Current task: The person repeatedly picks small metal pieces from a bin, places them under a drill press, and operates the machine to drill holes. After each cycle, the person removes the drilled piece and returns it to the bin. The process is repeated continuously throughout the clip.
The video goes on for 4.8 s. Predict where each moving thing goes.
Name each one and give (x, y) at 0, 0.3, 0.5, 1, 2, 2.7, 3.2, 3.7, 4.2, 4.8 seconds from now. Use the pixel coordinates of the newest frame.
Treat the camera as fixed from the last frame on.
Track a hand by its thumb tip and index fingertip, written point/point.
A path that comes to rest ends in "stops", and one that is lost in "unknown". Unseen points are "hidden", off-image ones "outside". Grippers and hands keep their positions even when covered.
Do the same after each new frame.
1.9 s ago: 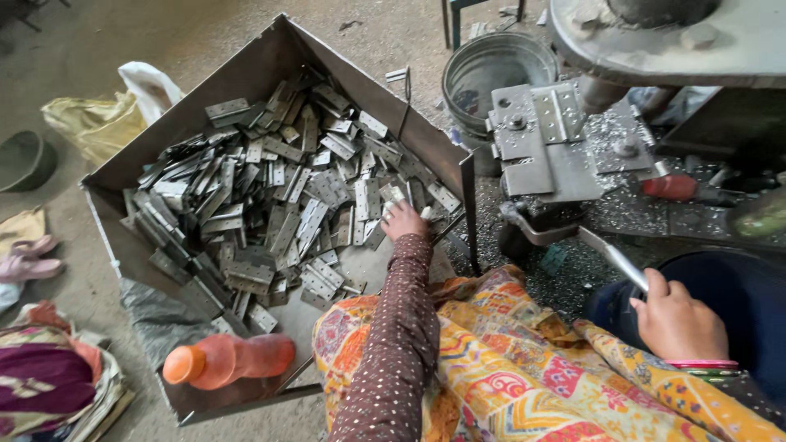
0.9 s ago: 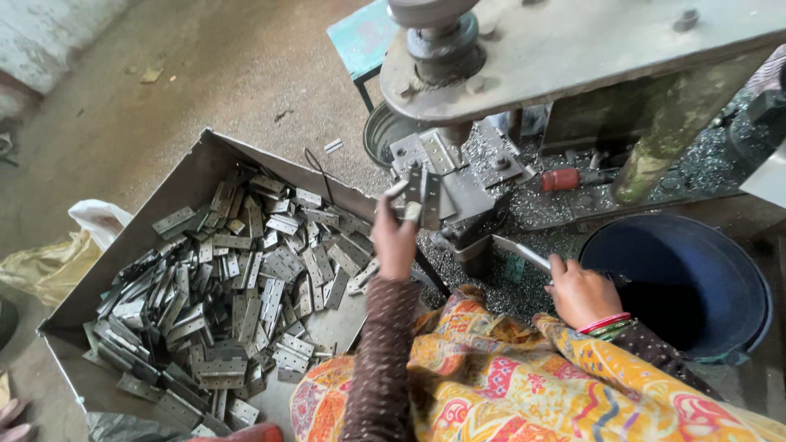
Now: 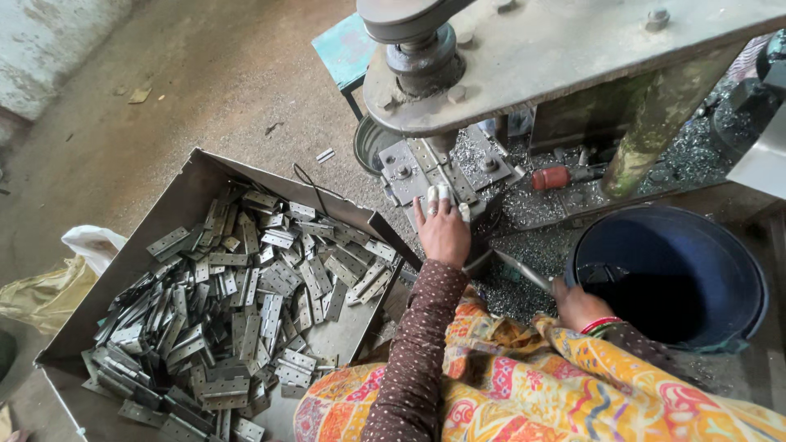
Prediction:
metal drill press lever: (526, 271) (523, 270) (520, 257) (520, 259) (527, 279) (516, 258) (521, 257) (523, 258) (527, 277) (522, 281)
steel hinge: (452, 185) (451, 187) (450, 181) (444, 178) (432, 165) (445, 191) (425, 201) (458, 193) (453, 191) (444, 185)
left hand: (459, 218)/(454, 210) (456, 216)/(453, 214) (455, 211)/(452, 206) (449, 206)/(447, 209) (438, 191)/(438, 193) (442, 220)/(442, 213) (418, 220)/(406, 200) (467, 217)/(453, 204) (462, 212)/(450, 210) (452, 211)/(445, 209)
right hand: (553, 306)/(559, 280) (548, 315)/(559, 278) (548, 303)/(560, 272) (548, 301)/(558, 279) (546, 322)/(557, 278) (540, 286)/(542, 258) (539, 290)/(545, 263) (544, 293)/(549, 263) (543, 322)/(558, 283) (545, 326)/(558, 284)

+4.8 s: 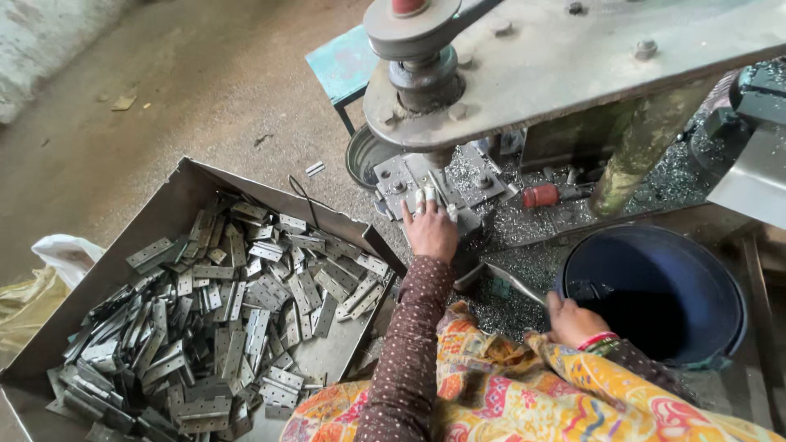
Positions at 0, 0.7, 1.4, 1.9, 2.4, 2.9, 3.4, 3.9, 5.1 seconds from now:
metal drill press lever: (517, 284) (516, 260) (528, 259) (519, 256) (511, 252) (521, 263) (517, 266) (517, 268) (526, 279)
steel hinge: (440, 188) (425, 162) (427, 159) (427, 159) (427, 159) (427, 159) (427, 159) (427, 159) (420, 152)
steel hinge: hidden hidden (371, 269) (370, 285) (332, 285) (432, 208) (457, 207) (450, 186) (447, 182)
left hand: (448, 214)/(441, 212) (442, 202)/(439, 202) (369, 268)/(352, 261) (366, 299)/(365, 297) (342, 296)/(340, 291) (437, 235)/(435, 216) (470, 238)/(461, 235) (463, 213)/(454, 217) (455, 215)/(453, 214)
right hand: (540, 329)/(552, 287) (543, 306)/(553, 274) (551, 296)/(566, 281) unknown

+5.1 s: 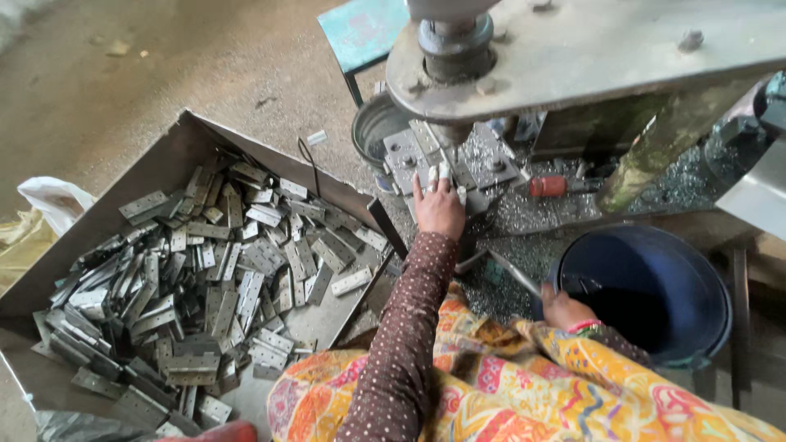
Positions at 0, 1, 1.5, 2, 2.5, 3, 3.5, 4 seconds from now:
metal drill press lever: (517, 274) (515, 272) (514, 257) (511, 257) (515, 261) (514, 274) (514, 270) (515, 255)
steel hinge: (450, 168) (431, 148) (457, 186) (440, 182) (457, 196) (456, 187) stops
left hand: (454, 202)/(452, 201) (436, 178)/(437, 189) (460, 220)/(456, 217) (445, 195)/(442, 189) (449, 230)/(435, 208) (462, 209)/(451, 204) (461, 210)/(454, 205) (463, 209)/(456, 209)
right hand: (537, 307)/(544, 294) (531, 314)/(544, 277) (531, 289)/(547, 276) (531, 288)/(546, 276) (531, 287)/(546, 278) (531, 321)/(551, 295) (532, 321)/(547, 289) (532, 302)/(550, 275)

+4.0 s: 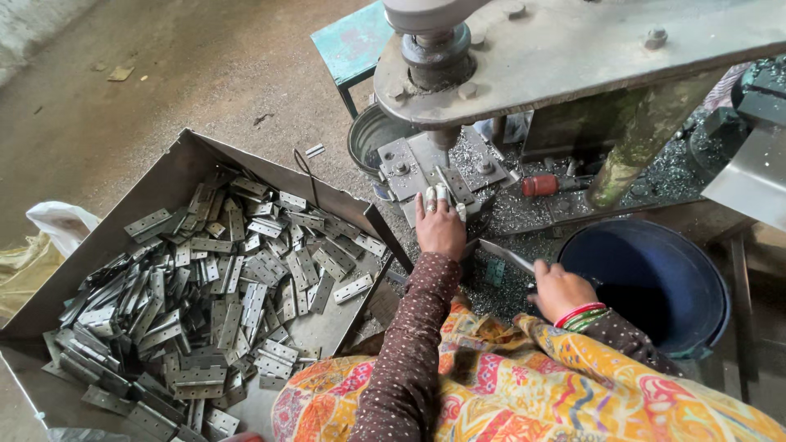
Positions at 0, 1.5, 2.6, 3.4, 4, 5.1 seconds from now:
metal drill press lever: (512, 258) (515, 273) (506, 238) stops
steel hinge: (450, 188) (434, 165) (424, 159) stops
steel hinge: (352, 289) (352, 289) (352, 289) (359, 275) (362, 268) (359, 274)
left hand: (459, 214)/(452, 214) (446, 203)/(443, 203) (412, 316)/(413, 299) (374, 275)/(375, 263) (352, 284)/(354, 264) (356, 293)/(350, 277)
right hand: (531, 302)/(547, 276) (532, 322)/(539, 282) (558, 331)/(544, 277) outside/(589, 382) outside/(569, 399) outside/(535, 407)

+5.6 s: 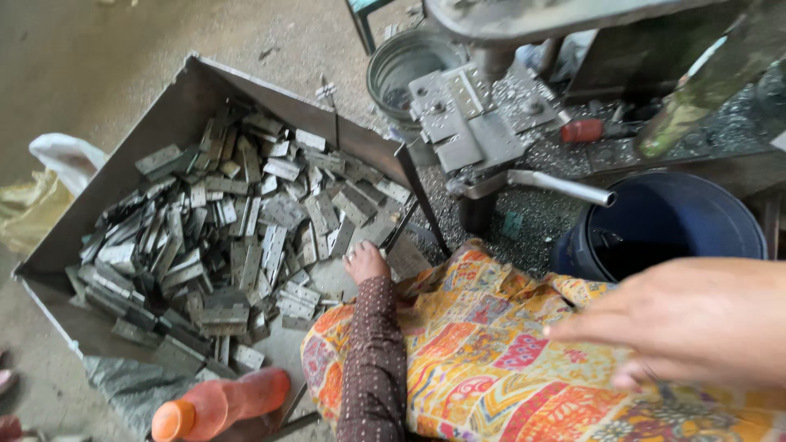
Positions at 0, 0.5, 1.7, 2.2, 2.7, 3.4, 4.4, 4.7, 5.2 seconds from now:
metal drill press lever: (559, 185) (545, 197) (545, 216) (547, 213) (544, 233) (548, 214) (551, 232) (546, 206) (547, 204)
steel hinge: (468, 92) (468, 92) (468, 92) (468, 92) (468, 92) (458, 72) hidden hidden hidden
steel hinge: (372, 237) (404, 204) (489, 152) (480, 135) (480, 137) (468, 116) (460, 105) (491, 151) (464, 126)
left hand: (373, 253)/(369, 247) (399, 224)/(400, 218) (495, 183)/(486, 168) (483, 168)/(479, 159) (487, 164)/(480, 164) (477, 145)/(472, 147) (473, 140)/(469, 147) (490, 185)/(490, 170) (472, 147)/(472, 133)
right hand: (623, 394)/(549, 330) (554, 207)/(569, 203) (558, 238)/(583, 234) (559, 237)/(582, 234) (566, 273)/(580, 251) (565, 253)/(583, 233) (566, 263)/(578, 243) (560, 228)/(576, 216) (559, 229)/(576, 220)

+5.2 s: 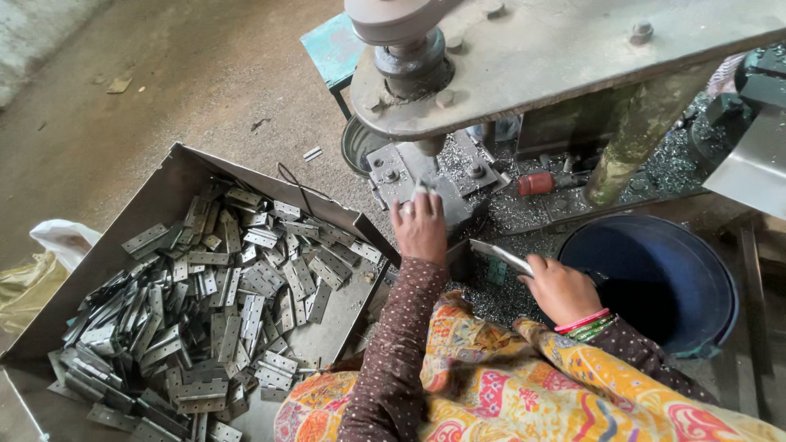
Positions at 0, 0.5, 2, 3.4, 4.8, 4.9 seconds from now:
metal drill press lever: (506, 257) (508, 259) (511, 277) (528, 262) (517, 263) (516, 264)
steel hinge: (426, 188) (451, 206) (421, 168) (421, 159) stops
steel hinge: hidden hidden hidden (318, 255) (341, 278) (336, 264)
left hand: (434, 207)/(432, 195) (461, 240)/(445, 221) (435, 201)/(431, 201) (342, 271)/(325, 248) (334, 293)/(337, 276) (337, 280)/(342, 263)
right hand: (521, 279)/(536, 269) (523, 281)/(538, 270) (521, 321)/(545, 287) (552, 293)/(567, 283) (544, 291)/(556, 283) (543, 291)/(553, 282)

